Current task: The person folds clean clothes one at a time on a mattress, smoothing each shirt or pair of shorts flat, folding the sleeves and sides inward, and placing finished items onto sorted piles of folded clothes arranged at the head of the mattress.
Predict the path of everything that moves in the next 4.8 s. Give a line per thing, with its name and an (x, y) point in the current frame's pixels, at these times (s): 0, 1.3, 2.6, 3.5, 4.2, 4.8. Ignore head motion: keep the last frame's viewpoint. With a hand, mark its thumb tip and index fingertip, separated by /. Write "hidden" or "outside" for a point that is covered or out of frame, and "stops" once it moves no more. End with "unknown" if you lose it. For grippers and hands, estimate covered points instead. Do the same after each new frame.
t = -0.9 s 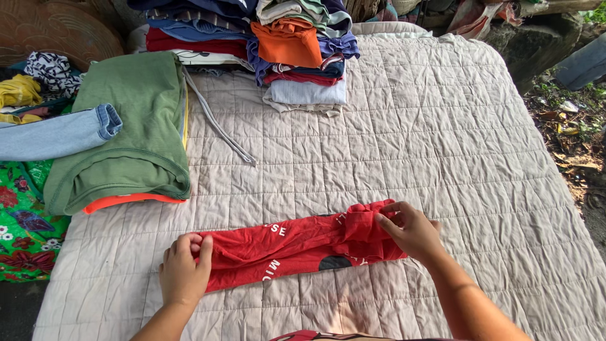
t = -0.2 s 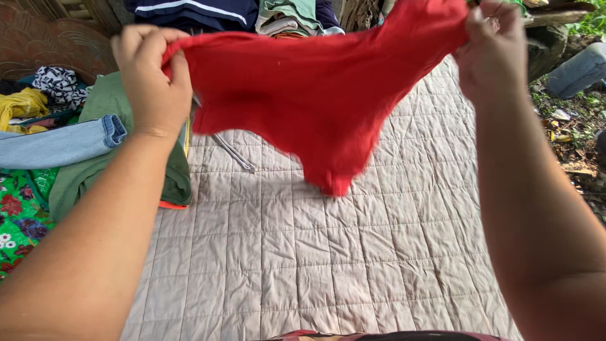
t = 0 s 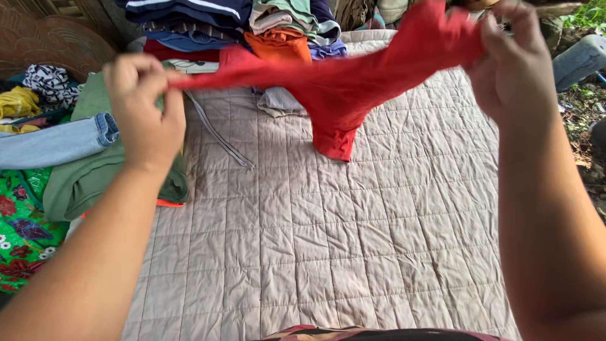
red Mickey Mouse T-shirt: (336, 85) (332, 168) (380, 239) (382, 239) (392, 214) (396, 213)
left hand: (172, 96)/(187, 89) (206, 164)/(203, 158) (314, 205)/(306, 195) (296, 243)/(300, 237) (326, 159)/(326, 164) (344, 172)/(339, 163)
right hand: (483, 39)/(493, 19) (478, 164)/(472, 152) (476, 302)/(472, 308) (478, 340)/(470, 339) (509, 252)/(497, 248) (471, 249)/(477, 236)

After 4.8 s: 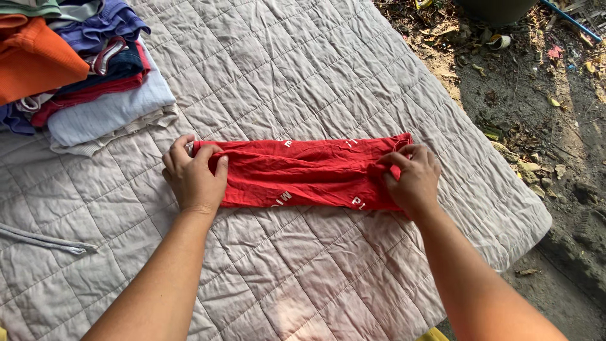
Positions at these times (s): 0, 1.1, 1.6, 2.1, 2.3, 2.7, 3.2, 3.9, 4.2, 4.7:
red Mickey Mouse T-shirt: (303, 174) (285, 177) (208, 219) (211, 219) (212, 218) (208, 225) (185, 234) (93, 275) (142, 256) (189, 249)
left hand: (226, 158)/(214, 150) (197, 187)/(192, 178) (138, 198)/(187, 196) (181, 222)/(195, 223) (185, 221)/(200, 220) (177, 231)/(195, 223) (138, 247)/(166, 232) (25, 319)/(51, 283) (87, 275)/(121, 252) (130, 263)/(164, 238)
right hand: (385, 172)/(385, 157) (322, 138)/(319, 129) (234, 233)/(246, 201) (285, 225)/(298, 206) (276, 218)/(292, 197) (262, 217)/(269, 215) (247, 218)/(251, 206) (135, 215)/(137, 228) (196, 213)/(196, 220) (252, 227)/(249, 229)

